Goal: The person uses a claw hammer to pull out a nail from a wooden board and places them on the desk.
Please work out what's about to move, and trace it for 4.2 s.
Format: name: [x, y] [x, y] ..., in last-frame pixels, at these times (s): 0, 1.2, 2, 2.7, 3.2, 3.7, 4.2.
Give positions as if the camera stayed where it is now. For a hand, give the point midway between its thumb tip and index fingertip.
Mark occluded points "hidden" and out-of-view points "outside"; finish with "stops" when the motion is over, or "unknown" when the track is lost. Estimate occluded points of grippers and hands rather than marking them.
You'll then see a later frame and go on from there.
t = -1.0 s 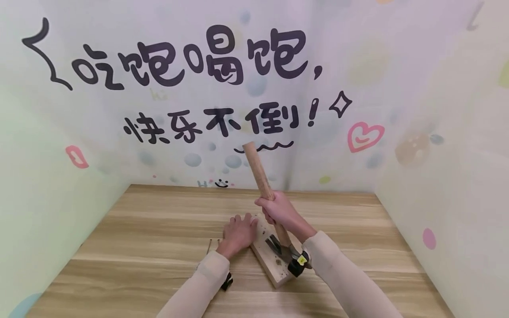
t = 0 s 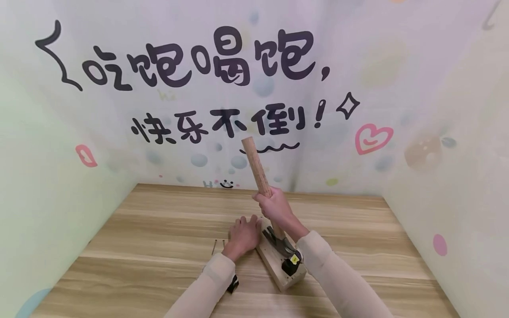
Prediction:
claw hammer with wooden handle: [270, 205] [283, 210] [293, 218] [297, 217] [301, 210] [307, 209] [311, 211]
left hand: [258, 221] [259, 220] [259, 219] [259, 221] [256, 220] [259, 222] [276, 232]
right hand: [254, 197] [268, 201] [278, 209] [285, 205] [289, 199] [295, 198] [298, 199]

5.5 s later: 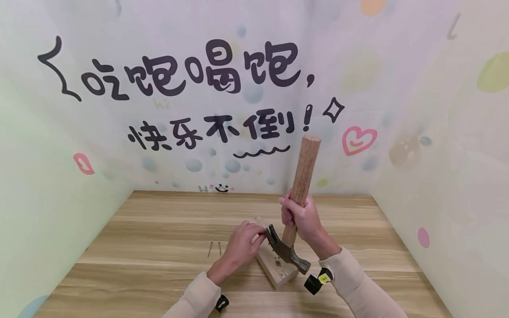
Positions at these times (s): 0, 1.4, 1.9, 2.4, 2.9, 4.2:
claw hammer with wooden handle: [295, 212] [290, 220] [290, 220] [290, 221] stops
thin metal nail: [266, 231] hidden hidden hidden hidden [203, 247]
left hand: [266, 235] [206, 242] [204, 244] [204, 245] [213, 237] [252, 222]
right hand: [283, 203] [278, 210] [277, 211] [277, 211] [278, 212] [282, 212]

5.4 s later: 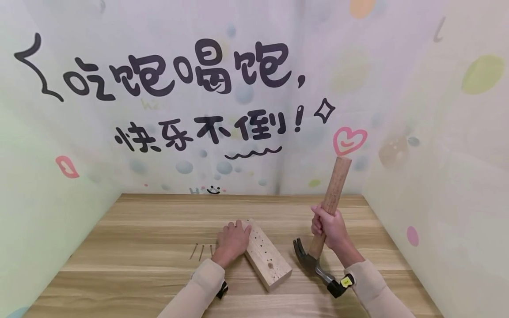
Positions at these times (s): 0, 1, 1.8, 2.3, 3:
claw hammer with wooden handle: [323, 228] [326, 229] [326, 234] [323, 237] [324, 239]
right hand: [315, 212] [320, 210] [322, 215] [322, 223] [325, 227]

